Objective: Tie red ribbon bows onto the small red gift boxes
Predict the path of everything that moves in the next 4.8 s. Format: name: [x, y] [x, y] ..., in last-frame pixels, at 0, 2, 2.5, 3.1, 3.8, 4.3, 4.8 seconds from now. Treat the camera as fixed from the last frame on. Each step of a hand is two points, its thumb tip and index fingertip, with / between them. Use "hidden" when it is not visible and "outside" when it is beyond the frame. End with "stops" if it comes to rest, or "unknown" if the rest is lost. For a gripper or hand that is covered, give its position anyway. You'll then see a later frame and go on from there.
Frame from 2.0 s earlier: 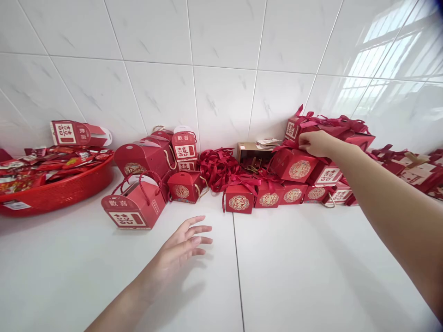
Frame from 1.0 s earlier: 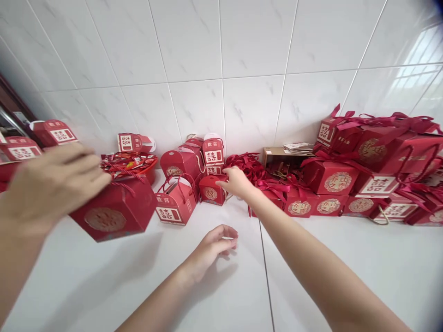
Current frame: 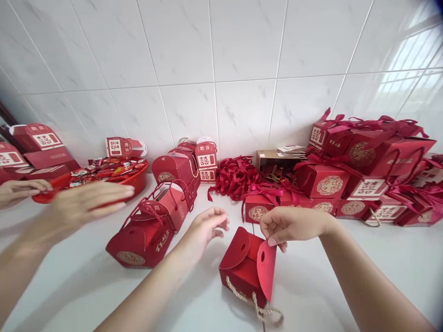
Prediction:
small red gift box with gold rope handles: [247, 269] [245, 246] [244, 245] [246, 243] [247, 238] [263, 248] [265, 251]
red satin ribbon: hidden hidden [303, 282] [304, 283] [289, 218] [281, 247] [280, 247]

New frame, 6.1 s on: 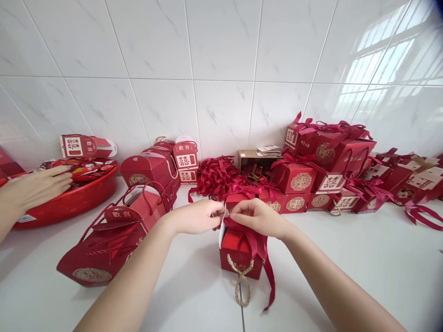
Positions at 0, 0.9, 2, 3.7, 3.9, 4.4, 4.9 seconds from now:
red satin ribbon: [255, 240] [242, 229] [245, 228] [241, 224] [244, 224] [244, 230] [242, 228]
left hand: [219, 222]/[218, 226] [223, 239]/[222, 237] [224, 228]/[210, 239] unknown
right hand: [233, 216]/[234, 224] [266, 239]/[261, 231] [272, 228]/[283, 241] [290, 209]/[292, 220] [304, 207]/[303, 213] [317, 196]/[312, 202] [311, 219]/[312, 229]

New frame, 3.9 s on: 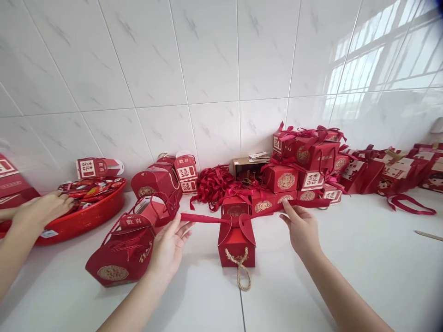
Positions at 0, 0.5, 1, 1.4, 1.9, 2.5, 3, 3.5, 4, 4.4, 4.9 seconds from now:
red satin ribbon: [237, 219] [234, 222] [236, 223] [234, 223] [231, 213] [233, 215] [231, 210] [233, 197] [237, 225] stops
left hand: [182, 215]/[183, 217] [191, 196]/[189, 193] [183, 227]/[177, 226] [180, 178]/[184, 181] [220, 154]/[226, 160] [229, 159]/[224, 163] [223, 170]/[219, 165] [211, 178]/[212, 172] [180, 233]/[187, 231] [226, 226]/[223, 221] [230, 227]/[222, 229]
right hand: [284, 201]/[285, 207] [288, 189]/[287, 196] [292, 211]/[295, 220] [281, 174]/[279, 178] [237, 156]/[233, 158] [236, 160]/[234, 160] [237, 173]/[227, 176] [264, 177]/[260, 184] [303, 222]/[304, 227] [238, 240]/[238, 212] [244, 226]/[251, 219]

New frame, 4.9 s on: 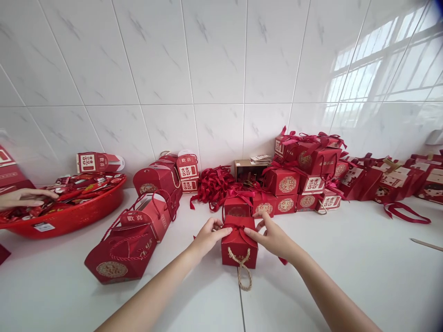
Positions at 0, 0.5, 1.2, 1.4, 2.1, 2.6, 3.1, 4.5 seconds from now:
small red gift box with gold rope handles: [239, 243] [239, 245] [240, 257] [240, 257] [240, 257] stops
red satin ribbon: [239, 228] [240, 230] [240, 240] [241, 240] [241, 232] [236, 233] [228, 233] [234, 237]
left hand: [232, 227]/[223, 229] [235, 230]/[216, 239] [225, 234]/[210, 243] [226, 233]/[220, 227] [233, 226]/[230, 213] [226, 230]/[220, 239] [235, 214]/[231, 225] [223, 239]/[226, 239]
right hand: [246, 226]/[252, 220] [252, 229]/[265, 240] [264, 239]/[268, 249] [266, 233]/[269, 245] [245, 234]/[239, 227] [240, 230]/[239, 241] [236, 238]/[233, 245] [239, 237]/[235, 242]

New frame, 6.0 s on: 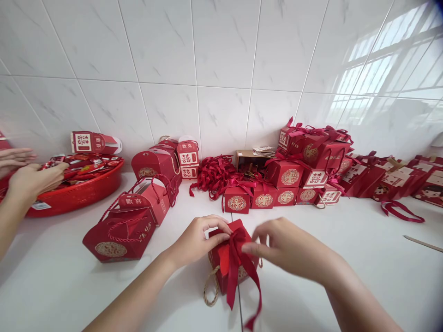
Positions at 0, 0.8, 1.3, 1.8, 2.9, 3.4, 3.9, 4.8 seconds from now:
left hand: [229, 235]/[233, 239] [228, 237]/[226, 240] [229, 231]/[226, 236] [231, 237]/[223, 239] [232, 238]/[222, 247] [229, 238]/[215, 248] [240, 233]/[237, 234] [240, 237]/[234, 239]
right hand: [243, 250]/[262, 265] [247, 231]/[232, 236] [239, 253]/[228, 253] [241, 252]/[232, 254] [238, 253]/[224, 255] [240, 253]/[225, 257] [240, 252]/[224, 255] [250, 225]/[260, 224]

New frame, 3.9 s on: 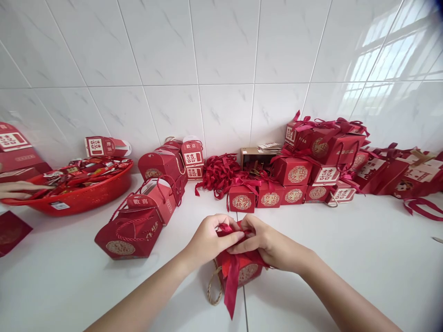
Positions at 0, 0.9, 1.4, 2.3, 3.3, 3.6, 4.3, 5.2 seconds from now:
small red gift box with gold rope handles: [238, 260] [237, 261] [237, 263] [237, 261] [226, 264] [226, 265] [383, 203] [383, 203]
red satin ribbon: [235, 244] [241, 243] [242, 243] [242, 243] [230, 249] [230, 249] [393, 191] [393, 191]
small red gift box with red cord handles: [242, 198] [242, 198] [242, 198] [242, 198] [242, 198] [242, 198] [242, 198] [267, 227]
left hand: [243, 234]/[240, 234] [243, 237]/[238, 239] [247, 235]/[242, 238] [246, 240]/[234, 247] [229, 223]/[222, 239] [227, 223]/[223, 238] [219, 220]/[218, 217] [224, 233]/[222, 224]
right hand: [244, 252]/[228, 255] [254, 225]/[265, 224] [250, 220]/[262, 219] [260, 221]/[269, 216] [235, 242]/[240, 244] [236, 242]/[240, 246] unknown

